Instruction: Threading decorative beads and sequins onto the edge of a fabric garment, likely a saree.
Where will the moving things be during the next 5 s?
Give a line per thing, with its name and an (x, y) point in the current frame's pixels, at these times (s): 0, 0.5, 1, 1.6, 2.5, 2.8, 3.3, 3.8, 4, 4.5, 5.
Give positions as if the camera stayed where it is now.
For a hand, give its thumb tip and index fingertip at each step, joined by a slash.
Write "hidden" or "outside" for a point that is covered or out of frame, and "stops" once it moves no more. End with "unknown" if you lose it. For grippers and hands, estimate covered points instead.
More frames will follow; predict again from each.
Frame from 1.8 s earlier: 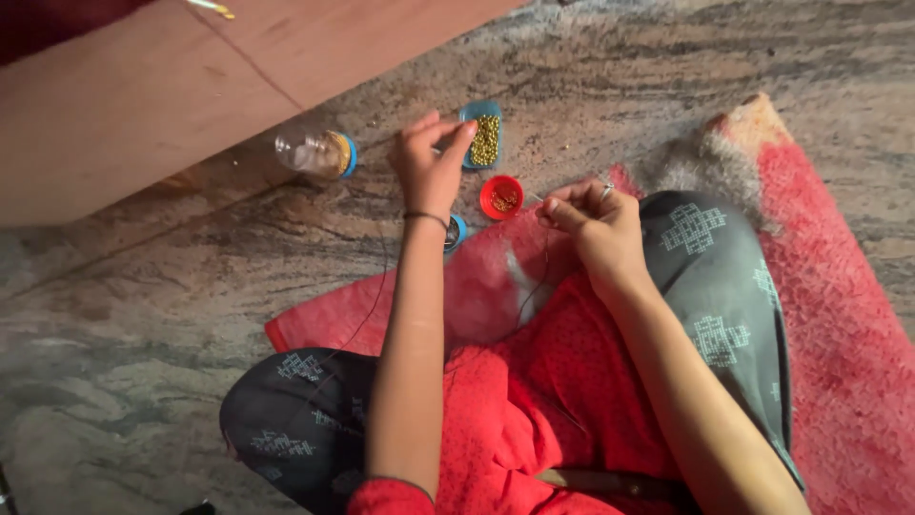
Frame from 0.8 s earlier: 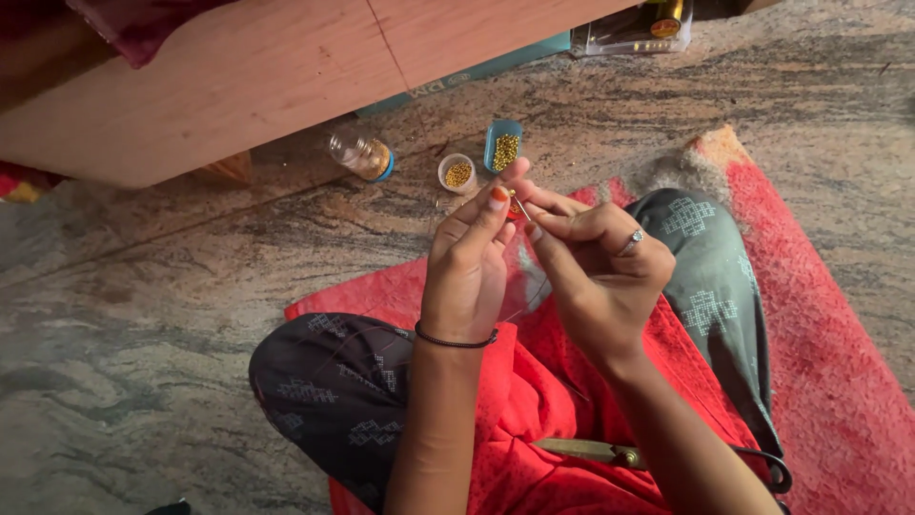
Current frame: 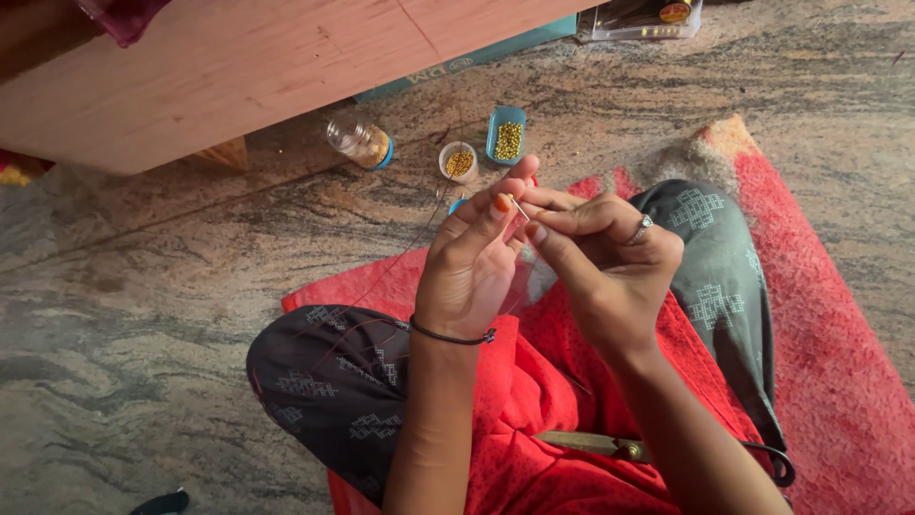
thin sewing needle: (522, 209) (526, 180) (555, 156) (570, 160) (587, 164) (539, 191) (501, 213) (516, 235) stops
dark red thread: (519, 293) (550, 270) (555, 231) (552, 238) (555, 237) (540, 255) (506, 287) (513, 299) stops
small round gold bead: (510, 196) (521, 179) (554, 158) (579, 186) hidden hidden hidden hidden hidden hidden hidden
gold tube bead: hidden hidden hidden hidden hidden (518, 195) (497, 198) (513, 215) stops
left hand: (495, 210)/(510, 187) (519, 185)/(517, 172) (554, 167)/(549, 159) (526, 185)/(526, 183) (522, 185)/(517, 190) (510, 199)/(520, 204) (483, 202)/(498, 192) (499, 217)/(513, 209) stops
right hand: (538, 232)/(546, 226) (547, 181)/(533, 168) (567, 154)/(568, 147) (640, 132)/(643, 130) (602, 156)/(601, 144) (556, 199)/(555, 190) (520, 223)/(516, 218) (533, 245)/(529, 231) (536, 242)/(532, 230) (536, 240)/(532, 228) (536, 239)/(529, 222)

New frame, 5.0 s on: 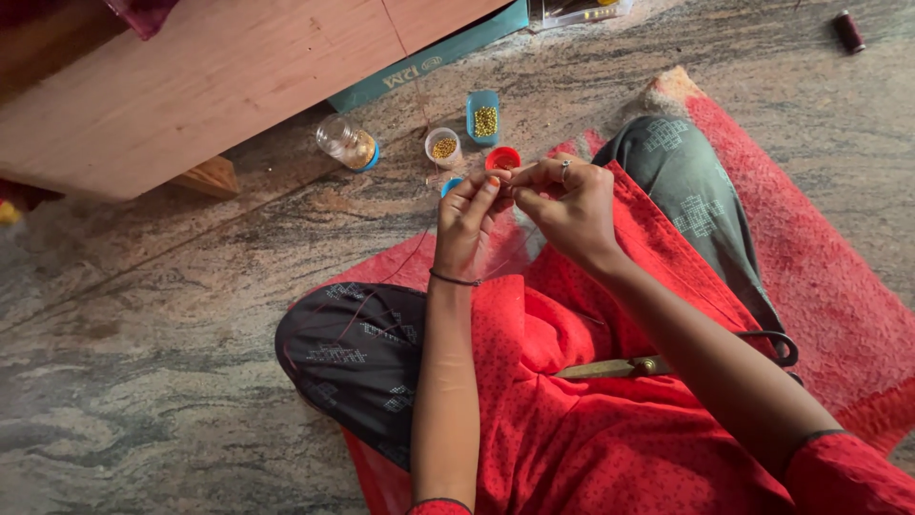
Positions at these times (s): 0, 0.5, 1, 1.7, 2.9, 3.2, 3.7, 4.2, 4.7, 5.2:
dark red thread: (508, 243) (527, 244) (527, 238) (604, 184) (625, 204) (575, 213) (590, 227) (610, 188) (616, 216) (554, 212)
left hand: (490, 182)/(501, 175) (495, 185)/(502, 179) (508, 189)/(502, 181) (495, 209)/(499, 205) (547, 223)/(544, 221) (563, 218)/(559, 216) (533, 224)/(529, 226) (494, 221)/(494, 219) (503, 222)/(500, 220) (504, 221)/(502, 215)
right hand: (522, 188)/(514, 176) (513, 187)/(517, 178) (514, 180)/(511, 177) (907, 111)/(893, 111) (766, 195)/(781, 180) (590, 220)/(593, 215) (641, 193)/(637, 178) (738, 167)/(728, 167) (769, 190)/(779, 177) (602, 215)/(598, 206)

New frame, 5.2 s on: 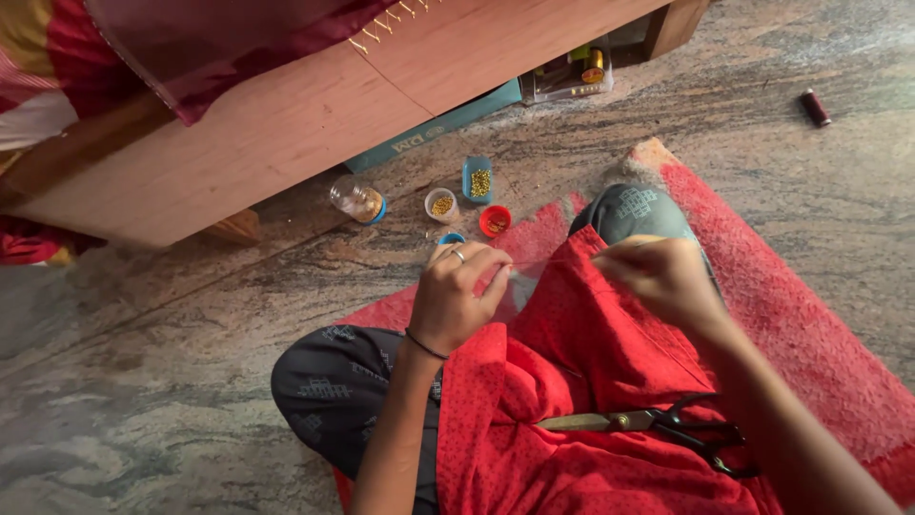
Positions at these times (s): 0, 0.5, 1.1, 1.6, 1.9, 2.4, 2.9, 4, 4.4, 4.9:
thin sewing needle: hidden hidden hidden hidden hidden hidden hidden (449, 100) (390, 97) (390, 101)
dark red thread: (555, 262) (637, 265) (644, 269) (638, 268) (627, 291) (624, 317) (496, 305) (606, 230) (617, 225) (614, 224)
gold tube bead: hidden hidden hidden hidden (473, 246) (445, 195) (418, 147) (373, 83) (373, 71) (372, 71)
left hand: (506, 269)/(504, 263) (494, 263)/(491, 261) (504, 283)/(498, 284) (505, 284)/(501, 286) (474, 269)/(478, 255) (489, 293)/(503, 290) (421, 164)/(434, 162) (377, 103)/(383, 99) (373, 94)/(374, 84) (373, 94)/(372, 83)
right hand: (601, 266)/(598, 257) (823, 278)/(821, 276) (550, 300)/(548, 290) (546, 309)/(542, 301) (548, 382)/(550, 378) (548, 395)/(555, 395) (542, 391)/(539, 390) (460, 115)/(456, 92) (404, 101)/(403, 95) (400, 105)/(396, 101)

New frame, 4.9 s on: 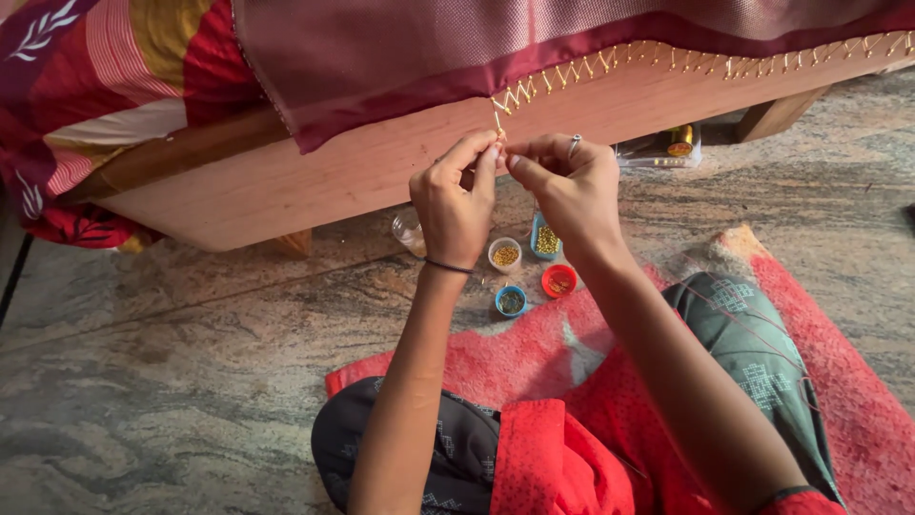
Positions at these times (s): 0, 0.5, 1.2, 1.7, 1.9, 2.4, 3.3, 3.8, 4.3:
dark red thread: (743, 319) (746, 323) (588, 142) (602, 201) (551, 175) (627, 136) (537, 170) (554, 145) (554, 169)
gold tube bead: (497, 122) (503, 124) (514, 133) (512, 149) (513, 146) (516, 148) (510, 149) (509, 148) (524, 144)
left hand: (494, 145)/(495, 133) (499, 146)/(499, 135) (502, 159)/(508, 143) (502, 172)/(509, 161) (500, 172)/(507, 157) (502, 175)/(512, 158) (494, 176)/(506, 160) (495, 176)/(504, 160) (511, 164)/(517, 155)
right hand: (515, 157)/(510, 152) (511, 154)/(511, 154) (784, 142)/(791, 137) (811, 252)/(818, 244) (606, 160)/(600, 144) (756, 107)/(758, 102) (555, 161)/(551, 154) (601, 136)/(604, 136) unknown

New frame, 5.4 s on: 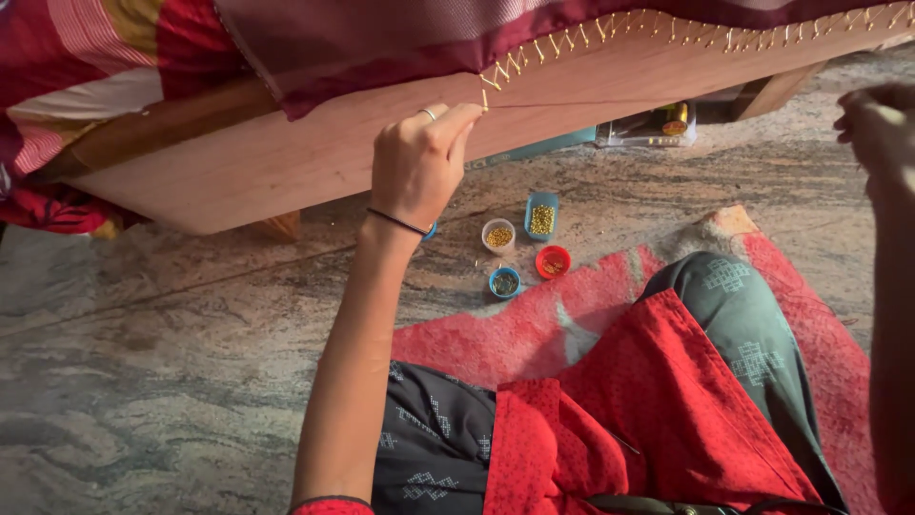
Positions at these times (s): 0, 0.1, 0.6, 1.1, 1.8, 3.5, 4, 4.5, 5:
dark red thread: (629, 103) (623, 104) (470, 116) (455, 113) (477, 76) (468, 84) (455, 79) (601, 84) (515, 123)
gold tube bead: (485, 99) (485, 94) (466, 99) (457, 88) (456, 79) (460, 69) (453, 73) (467, 74) (467, 74)
left hand: (470, 123)/(478, 111) (472, 123)/(477, 110) (456, 126)/(461, 111) (452, 114)/(442, 122) (439, 93)/(439, 97) (470, 99)/(461, 104) (456, 88)/(451, 92) (465, 107)/(436, 84) (590, 273)/(586, 254)
right hand: (850, 99)/(840, 102) (812, 124)/(806, 122) (489, 113)/(483, 103) (465, 106)/(463, 107) (509, 61)/(519, 67) unknown

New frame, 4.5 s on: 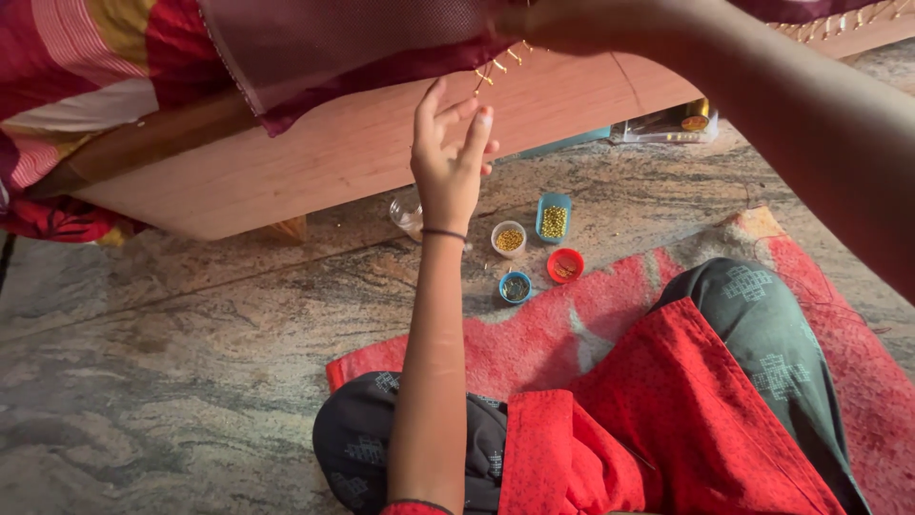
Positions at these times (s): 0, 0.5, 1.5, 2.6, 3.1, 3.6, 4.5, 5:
dark red thread: (626, 86) (533, 125) (596, 278) (554, 322) (636, 351) (537, 373) (472, 308) (463, 320)
left hand: (482, 112)/(451, 88) (613, 282)/(608, 261) (483, 288)/(487, 289) (309, 355)/(301, 350) (603, 362)/(601, 365) (194, 450)/(199, 455) (440, 279)/(433, 257) (514, 262)/(508, 263)
right hand: (512, 53)/(523, 30) (620, 316)/(612, 292) (760, 293)/(743, 279) (808, 301)/(802, 293) (680, 355)/(673, 343) (893, 300)/(876, 302) (766, 230)/(757, 229) (632, 249)/(632, 252)

